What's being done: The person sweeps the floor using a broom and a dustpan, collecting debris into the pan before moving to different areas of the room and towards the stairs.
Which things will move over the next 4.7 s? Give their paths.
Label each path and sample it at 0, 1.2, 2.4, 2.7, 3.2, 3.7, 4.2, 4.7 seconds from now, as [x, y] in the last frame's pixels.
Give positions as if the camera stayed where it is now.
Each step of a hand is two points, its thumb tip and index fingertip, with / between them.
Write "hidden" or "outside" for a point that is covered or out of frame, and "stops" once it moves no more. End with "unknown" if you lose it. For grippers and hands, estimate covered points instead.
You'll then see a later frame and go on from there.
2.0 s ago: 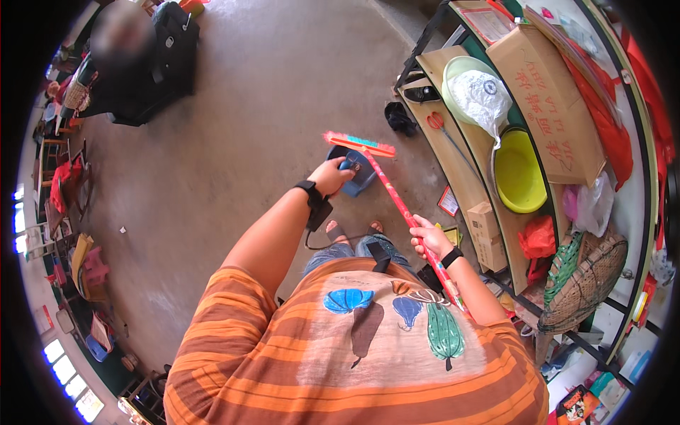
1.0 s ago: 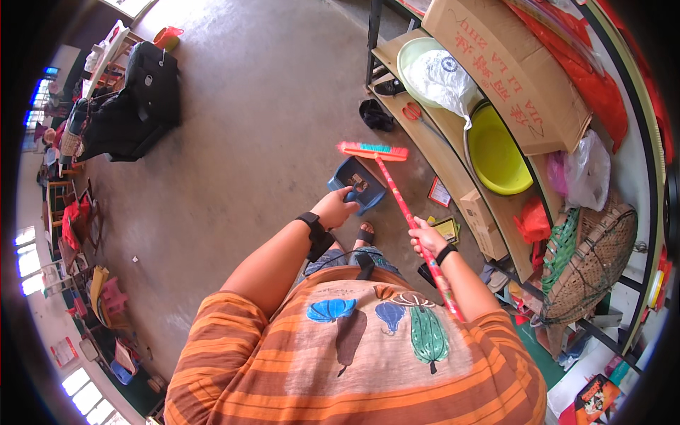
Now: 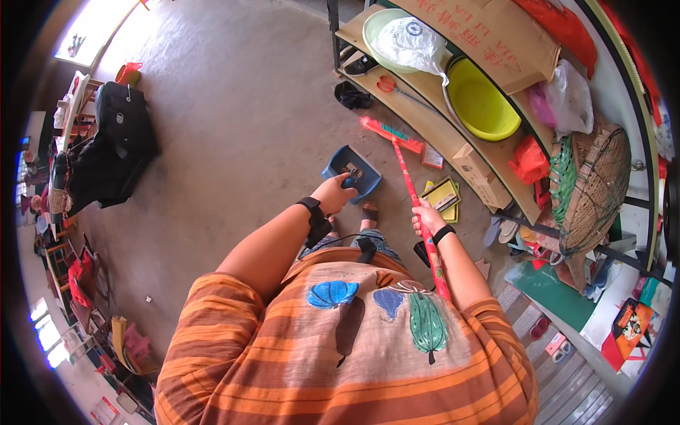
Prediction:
red broom: [412, 193] [395, 219] [401, 224] [385, 238] [380, 238] [425, 229] [429, 251] [436, 249]
blue dustpan: [352, 175] [339, 177] [347, 188] [340, 191] [348, 198] [380, 205] [409, 211] [414, 211]
left hand: [354, 193]/[350, 176] [352, 194]/[348, 177] [353, 208]/[352, 190] [348, 210]/[347, 191] [348, 214]/[346, 193] [385, 225]/[384, 208] [414, 236]/[411, 213] [414, 240]/[411, 218]
right hand: [413, 210]/[416, 200] [399, 247]/[404, 231] [397, 241]/[405, 228] [400, 279]/[401, 263] [389, 255]/[387, 252] [427, 240]/[428, 226] [429, 257]/[427, 243] [434, 252]/[434, 243]

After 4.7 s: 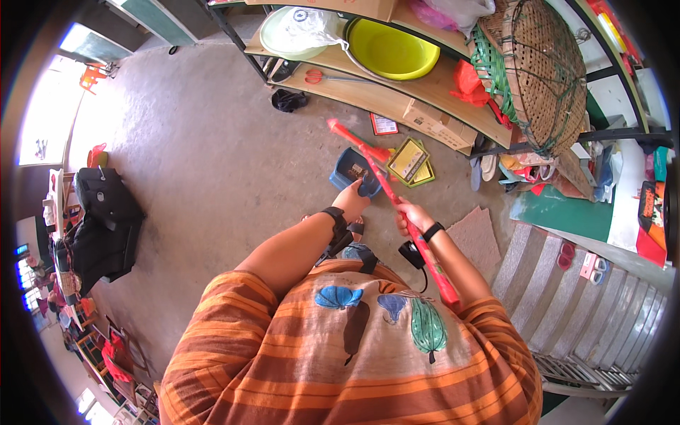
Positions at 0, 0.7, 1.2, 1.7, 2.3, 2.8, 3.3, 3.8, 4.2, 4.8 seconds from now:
red broom: [397, 203] [395, 208] [396, 207] [385, 219] [355, 255] [341, 256] [339, 238] [348, 247] [344, 254] [321, 234]
blue dustpan: [357, 173] [362, 175] [354, 188] [330, 203] [296, 227] [289, 236] [300, 234] [297, 239] [295, 243] [271, 239]
left hand: [367, 201]/[359, 182] [366, 198]/[361, 178] [352, 211]/[347, 191] [330, 226]/[325, 206] [298, 251]/[295, 229] [290, 258]/[284, 238] [298, 259]/[294, 241] [291, 267]/[284, 247] [289, 268]/[283, 249] [276, 257]/[267, 241]
right hand: [395, 207]/[394, 198] [398, 218]/[398, 205] [399, 222]/[400, 207] [395, 239]/[396, 222] [361, 271]/[364, 252] [348, 269]/[349, 253] [342, 253]/[345, 231] [358, 261]/[356, 242] [353, 264]/[348, 248] [327, 244]/[324, 227]

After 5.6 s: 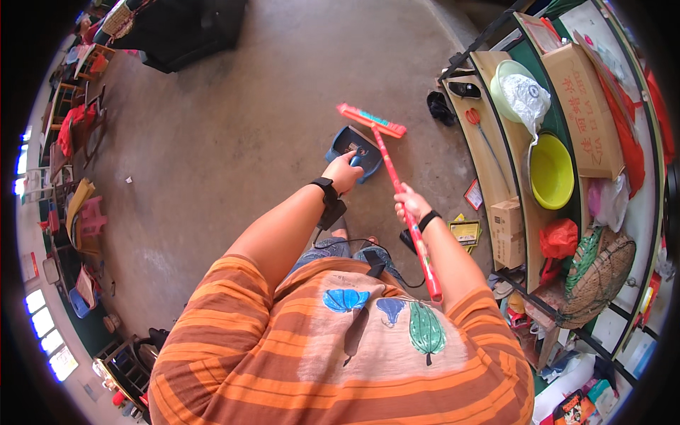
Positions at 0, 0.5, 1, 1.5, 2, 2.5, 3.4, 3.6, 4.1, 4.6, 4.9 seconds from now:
red broom: [397, 187] [393, 169] [405, 185] [397, 195] [388, 213] [384, 244] [400, 253] [394, 261] [390, 261] [383, 291] [381, 287]
blue dustpan: [355, 154] [354, 152] [364, 158] [362, 171] [336, 201] [344, 216] [358, 241] [360, 247] [351, 260] [331, 272] [328, 276]
left hand: [359, 173]/[355, 154] [359, 169]/[354, 151] [359, 177]/[353, 159] [355, 191]/[345, 172] [340, 223]/[331, 201] unknown
right hand: [395, 197]/[402, 184] [399, 189]/[402, 172] [429, 207]/[422, 193] [408, 211]/[404, 194] [391, 227]/[389, 210] [392, 261]/[391, 241] [405, 268]/[402, 247] [400, 273]/[393, 263] [394, 273]/[391, 251] [397, 306]/[390, 287] [387, 302]/[384, 280]

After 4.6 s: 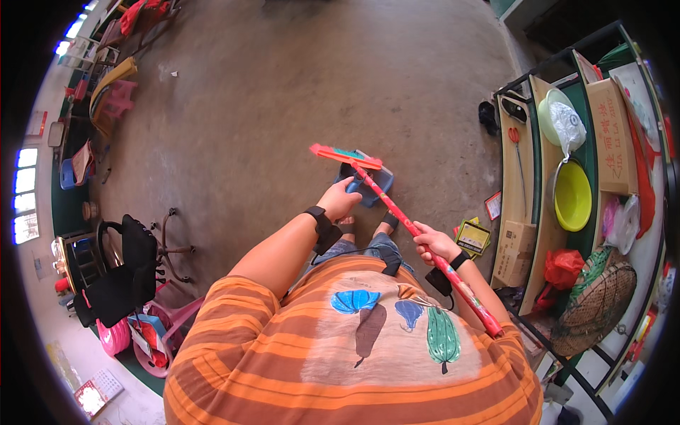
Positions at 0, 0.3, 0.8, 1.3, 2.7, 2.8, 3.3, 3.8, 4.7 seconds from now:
red broom: [406, 222] [404, 219] [406, 225] [404, 228] [372, 209] [373, 216] [421, 244] [434, 264] [446, 278]
blue dustpan: [364, 178] [360, 180] [355, 181] [351, 183] [334, 185] [335, 186] [372, 197] [427, 223] [432, 231]
left hand: [358, 197]/[355, 178] [353, 206]/[349, 186] [357, 206]/[356, 185] [349, 208]/[349, 188] [323, 207]/[325, 190] [321, 205]/[318, 187] [350, 222]/[355, 199] [411, 238]/[414, 217] [408, 247]/[413, 227]
right hand: [416, 240]/[413, 224] [407, 235]/[408, 217] [413, 243]/[412, 225] [413, 243]/[408, 228] [371, 221]/[372, 206] [373, 226]/[373, 213] [423, 260]/[425, 243] [431, 275]/[433, 259] [449, 299]/[448, 282]

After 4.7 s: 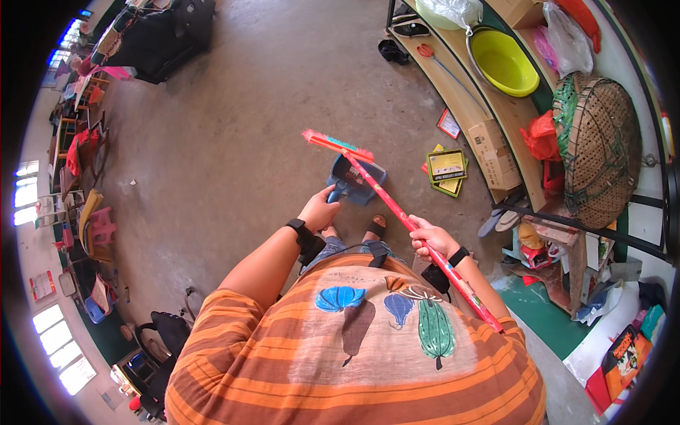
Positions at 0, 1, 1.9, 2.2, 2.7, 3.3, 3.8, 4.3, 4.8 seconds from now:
red broom: [401, 215] [407, 224] [424, 233] [415, 240] [420, 245] [458, 245] [477, 205] [478, 188] [477, 183]
blue dustpan: [356, 178] [378, 186] [394, 190] [384, 190] [393, 192] [441, 197] [454, 156] [455, 127] [452, 123]
left hand: [337, 206]/[338, 186] [358, 215]/[359, 194] [377, 217]/[380, 197] [384, 222]/[385, 201] [391, 225]/[394, 205] [423, 210]/[423, 189] [442, 172]/[440, 155] [446, 142]/[445, 129] [450, 139]/[448, 126]
right hand: [413, 235]/[409, 218] [414, 241]/[412, 227] [429, 253]/[430, 237] [414, 250]/[418, 237] [419, 251]/[417, 241] [459, 261]/[458, 242] [478, 222]/[478, 206] [479, 200]/[479, 191] [480, 193]/[477, 185]

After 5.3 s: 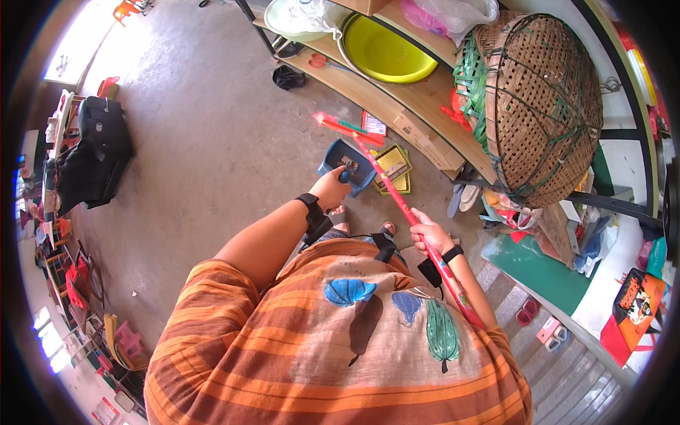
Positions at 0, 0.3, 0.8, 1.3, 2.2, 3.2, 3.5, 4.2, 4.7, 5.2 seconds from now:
red broom: [404, 208] [399, 210] [391, 206] [396, 210] [397, 210] [401, 249] [395, 274] [390, 298] [432, 292] [458, 286]
blue dustpan: [346, 167] [347, 170] [350, 171] [349, 175] [347, 197] [364, 245] [352, 254] [343, 266] [408, 270] [434, 270]
left hand: [349, 189]/[346, 169] [347, 188]/[344, 167] [349, 187]/[345, 167] [337, 187]/[338, 169] [338, 223]/[337, 203] [352, 268]/[347, 249] [342, 273]/[337, 253] [337, 289]/[336, 268] [401, 295]/[398, 272] [434, 293]/[429, 272]
right hand: [412, 229]/[412, 210] [404, 225]/[402, 210] [392, 216]/[391, 201] [404, 225]/[400, 207] [400, 222]/[394, 205] [398, 262]/[394, 241] [402, 289]/[396, 269] [393, 311]/[390, 292] [432, 306]/[432, 287] [461, 305]/[461, 286]

